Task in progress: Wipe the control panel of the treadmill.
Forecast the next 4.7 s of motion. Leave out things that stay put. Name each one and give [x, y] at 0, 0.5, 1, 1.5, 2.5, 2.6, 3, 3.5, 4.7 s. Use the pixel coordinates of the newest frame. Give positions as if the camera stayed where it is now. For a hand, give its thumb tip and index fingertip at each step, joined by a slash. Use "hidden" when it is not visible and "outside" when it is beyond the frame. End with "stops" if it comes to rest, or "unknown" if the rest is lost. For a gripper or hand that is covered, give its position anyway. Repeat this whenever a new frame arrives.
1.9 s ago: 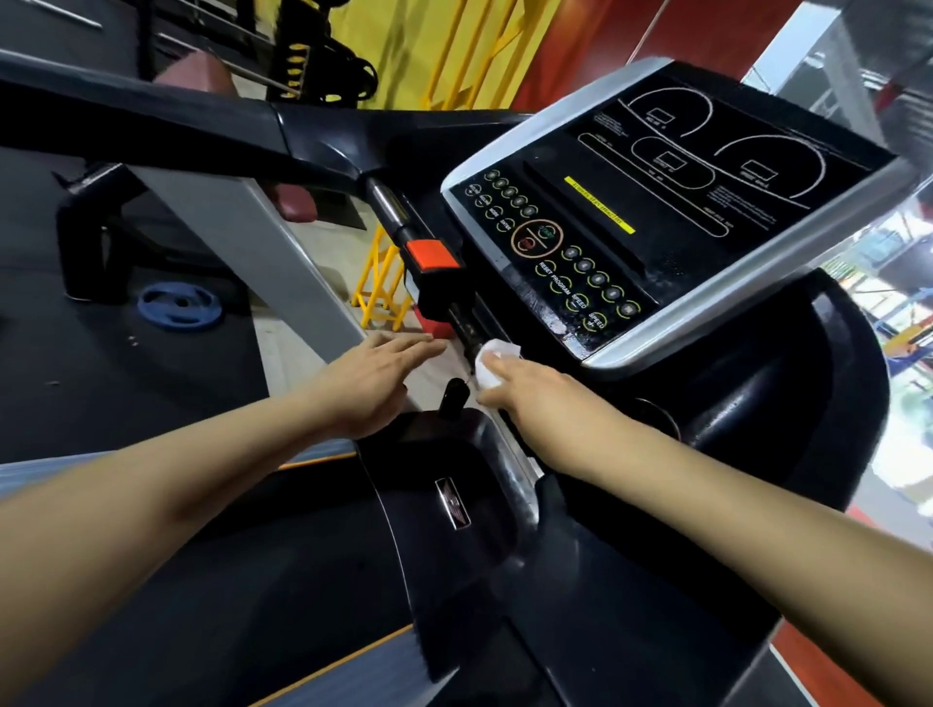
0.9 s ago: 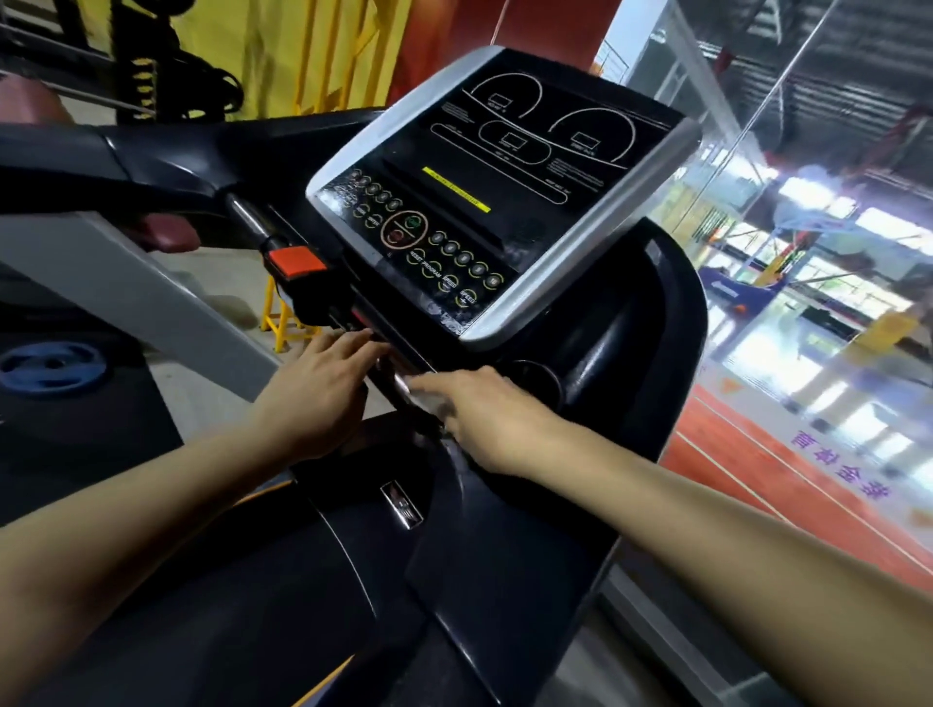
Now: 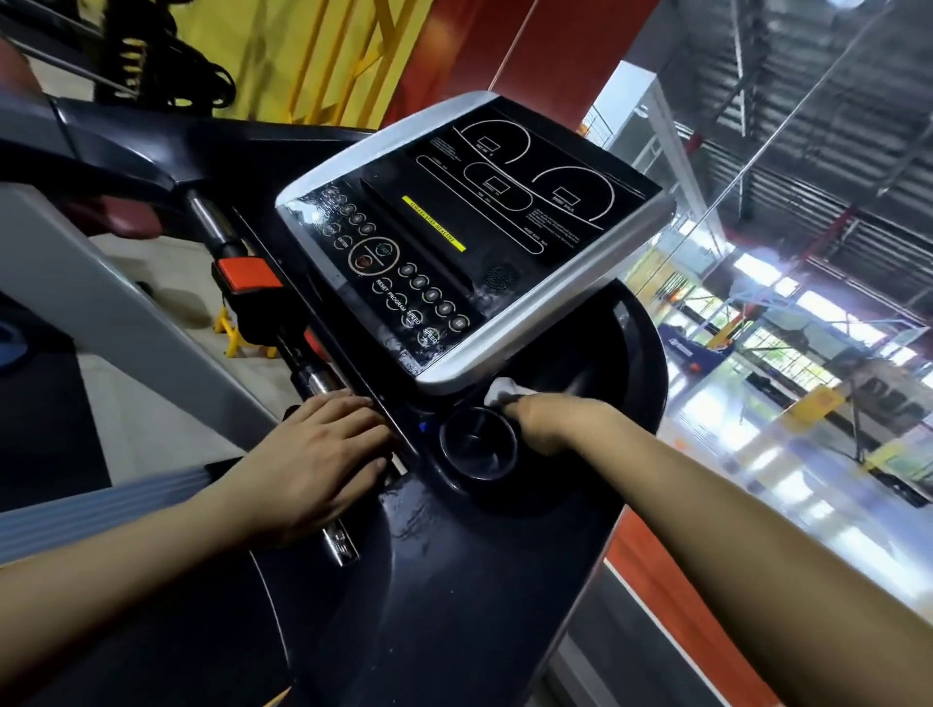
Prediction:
white cleaning wipe: [504, 391] [537, 358] [497, 500] [429, 460] [450, 429] [460, 454] [501, 424] [553, 386] [447, 467]
right hand: [525, 435]/[503, 410] [555, 388]/[533, 357] [497, 493]/[508, 503] [430, 461]/[409, 459] [483, 446]/[466, 451] [473, 452]/[473, 448] [471, 458]/[475, 458] [564, 396]/[563, 395] [480, 492]/[432, 470]

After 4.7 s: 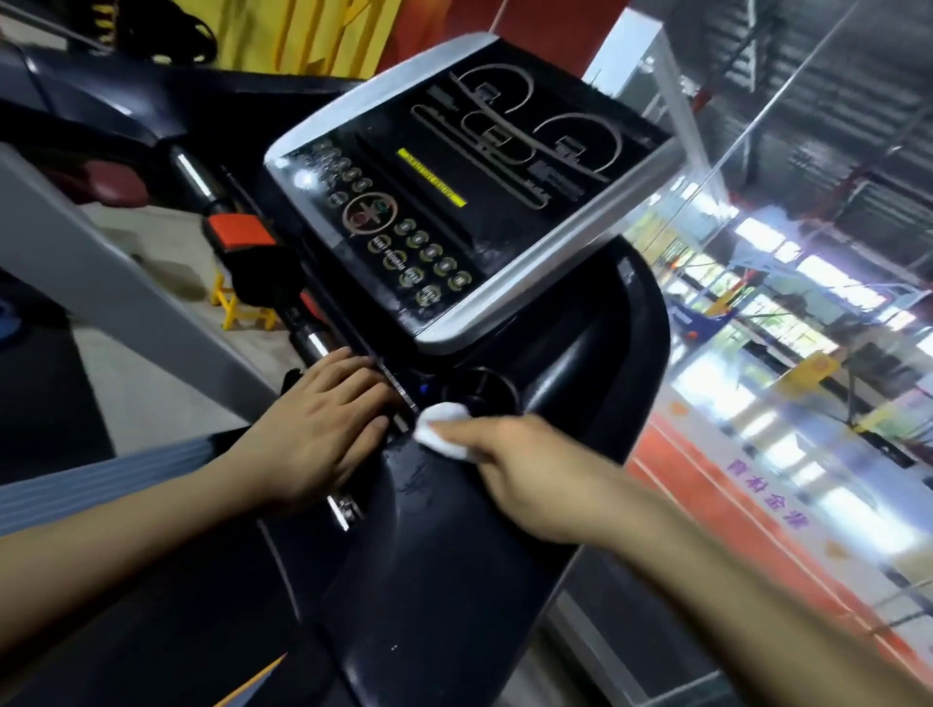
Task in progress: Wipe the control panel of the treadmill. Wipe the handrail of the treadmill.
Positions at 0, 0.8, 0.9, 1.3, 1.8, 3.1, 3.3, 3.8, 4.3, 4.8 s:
white cleaning wipe: [442, 429] [605, 275] [589, 272] [508, 384] [552, 392] [666, 303] [643, 276] [629, 242] [606, 205] [494, 137]
left hand: [385, 415]/[389, 406] [562, 480]/[539, 462] [579, 477]/[544, 460] [653, 497]/[626, 420] [645, 496]/[617, 427] [695, 387]/[673, 333] [677, 356]/[657, 315] [662, 339]/[647, 308] [631, 276]/[608, 260] [642, 270]/[615, 240]
right hand: [475, 452]/[426, 432] [600, 297]/[590, 292] [584, 294]/[574, 273] [535, 405]/[535, 397] [576, 385]/[585, 389] [666, 318]/[665, 290] [644, 280]/[647, 255] [637, 260]/[613, 237] [593, 230]/[601, 226] [482, 147]/[485, 160]

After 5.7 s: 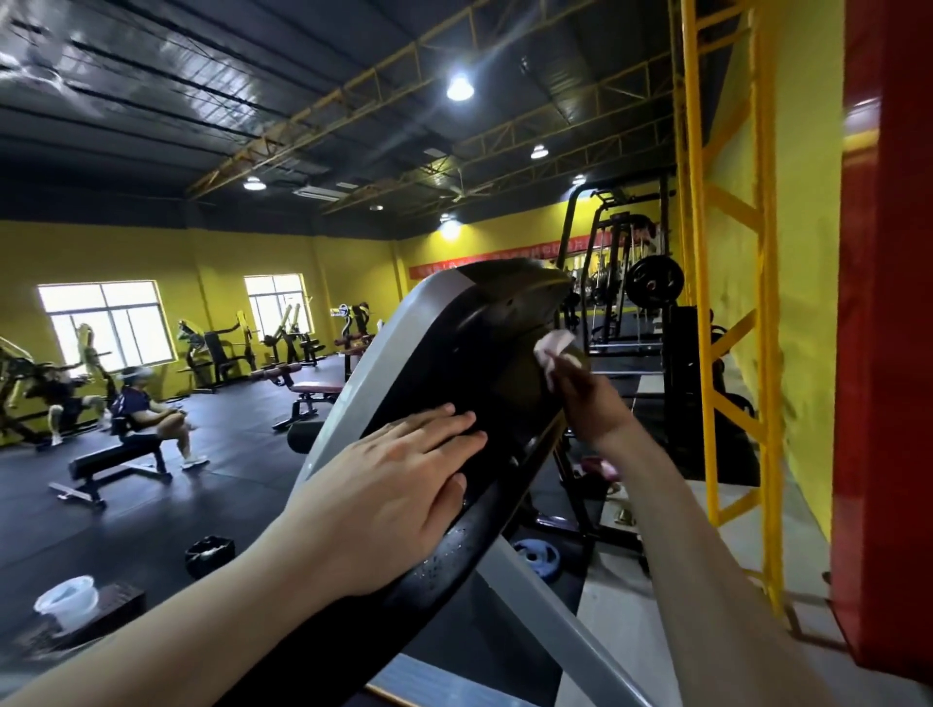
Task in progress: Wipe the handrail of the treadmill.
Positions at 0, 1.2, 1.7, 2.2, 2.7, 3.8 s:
white cleaning wipe: [554, 351] [483, 251] [544, 266] [500, 387] [443, 433] [441, 461]
left hand: [464, 469]/[493, 416] [453, 449]/[461, 355] [455, 451]/[473, 367] [409, 449]/[419, 355] [217, 648]/[229, 546] [215, 649]/[235, 556]
right hand: [557, 368]/[548, 358] [506, 269]/[487, 252] [551, 279]/[546, 270] [490, 422]/[477, 397] [435, 474]/[417, 429] [457, 519]/[446, 441]

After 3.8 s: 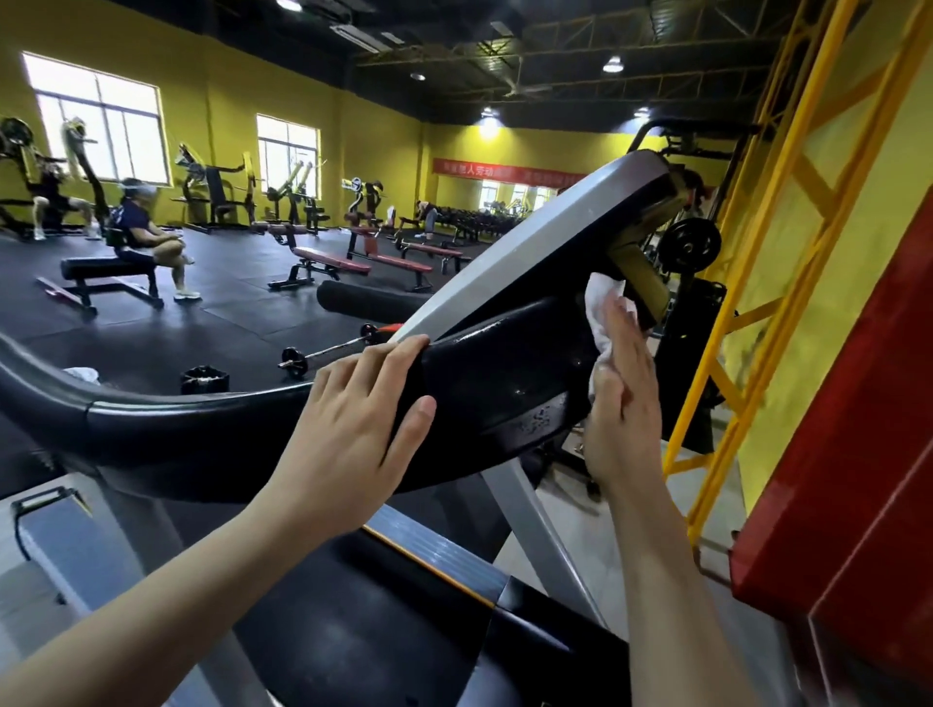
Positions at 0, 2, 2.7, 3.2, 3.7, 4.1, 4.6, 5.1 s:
white cleaning wipe: [605, 313] [269, 433] [170, 385] [141, 383] [163, 457] [195, 415] [147, 378] [104, 379]
left hand: [425, 397]/[420, 342] [187, 439]/[212, 390] [106, 431]/[137, 392] [69, 410]/[109, 385] [70, 408]/[112, 386] [70, 411]/[113, 388] [21, 383]/[64, 367] outside/[37, 348]
right hand: [611, 360]/[609, 300] [241, 473]/[264, 413] [143, 396]/[165, 401] [102, 393]/[131, 392] [147, 499]/[116, 440] [168, 441]/[193, 400] [134, 377]/[145, 396] [88, 377]/[118, 393]

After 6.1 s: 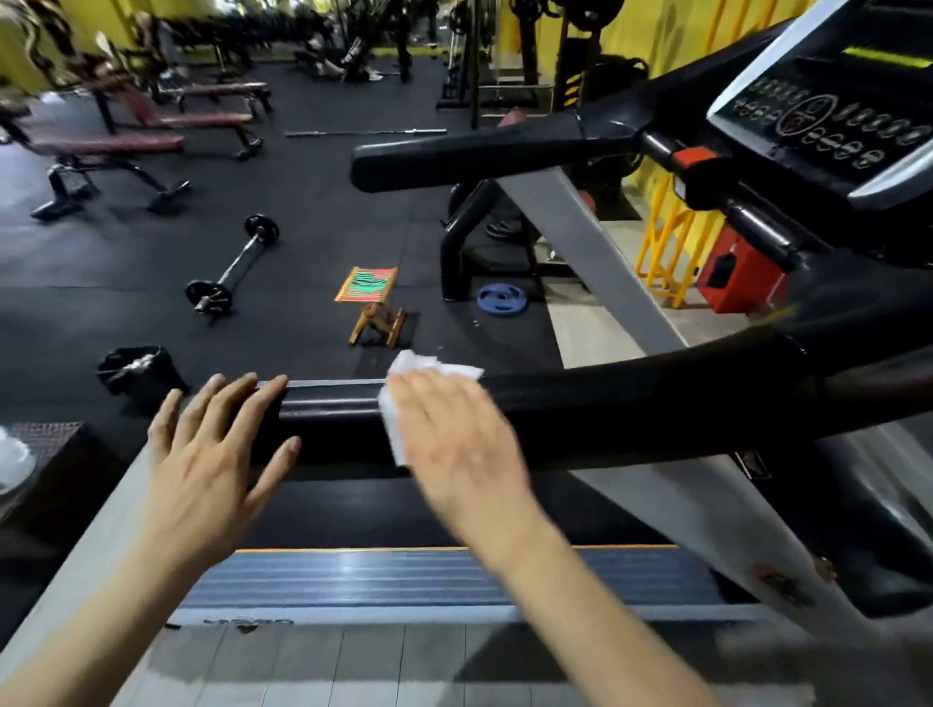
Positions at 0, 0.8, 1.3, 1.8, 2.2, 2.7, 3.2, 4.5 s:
white cleaning wipe: [420, 382] [299, 412] [188, 388] [289, 410] [360, 439] [380, 460] [790, 456] [631, 461]
left hand: [290, 439]/[274, 380] [144, 466]/[173, 410] [101, 454]/[131, 419] [129, 430]/[163, 400] [175, 446]/[228, 414] [327, 458]/[380, 413] [423, 454]/[461, 400] [232, 448]/[281, 396]
right hand: [414, 403]/[406, 381] [306, 391]/[313, 413] [174, 404]/[189, 391] [301, 439]/[291, 405] [373, 463]/[355, 429] [353, 482]/[365, 452] [730, 436]/[782, 425] [595, 481]/[650, 455]

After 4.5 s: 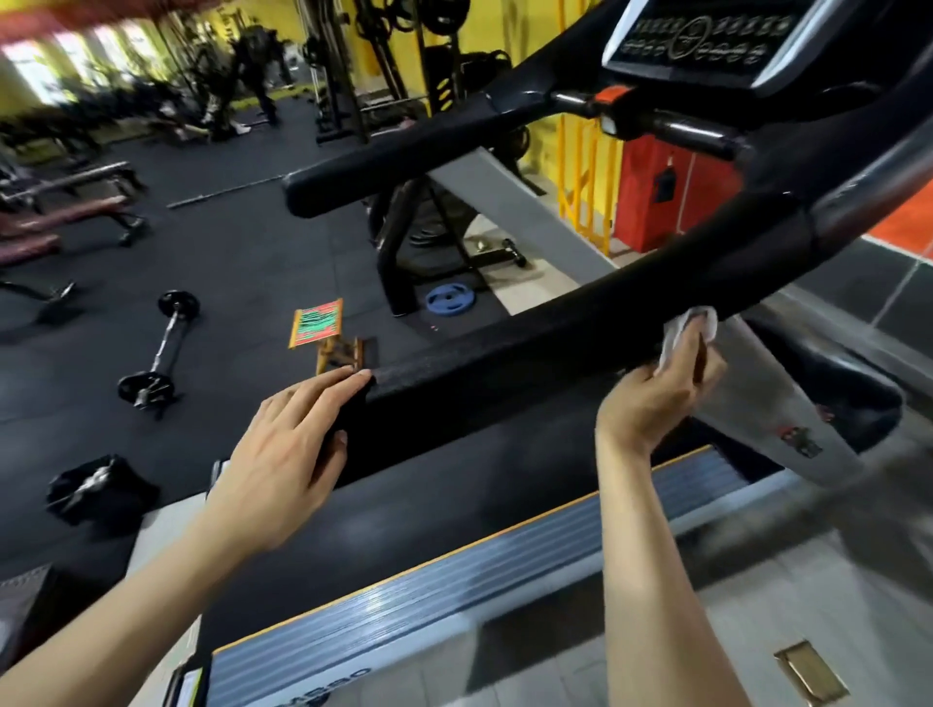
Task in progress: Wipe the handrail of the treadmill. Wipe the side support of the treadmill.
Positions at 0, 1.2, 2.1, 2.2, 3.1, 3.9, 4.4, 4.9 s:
white cleaning wipe: [688, 331] [239, 448] [234, 427] [234, 456] [600, 275] [495, 353] [538, 358] [695, 308]
left hand: [340, 438]/[364, 378] [185, 528]/[216, 478] [207, 485]/[224, 447] [181, 477]/[209, 450] [374, 388]/[383, 360] [373, 403]/[380, 358] [467, 404]/[484, 343] [600, 383]/[626, 323]
right hand: [663, 361]/[701, 320] [254, 471]/[250, 456] [244, 422]/[245, 451] [242, 419]/[248, 452] [608, 257]/[615, 276] [497, 400]/[488, 352] [512, 401]/[530, 356] [668, 343]/[687, 307]

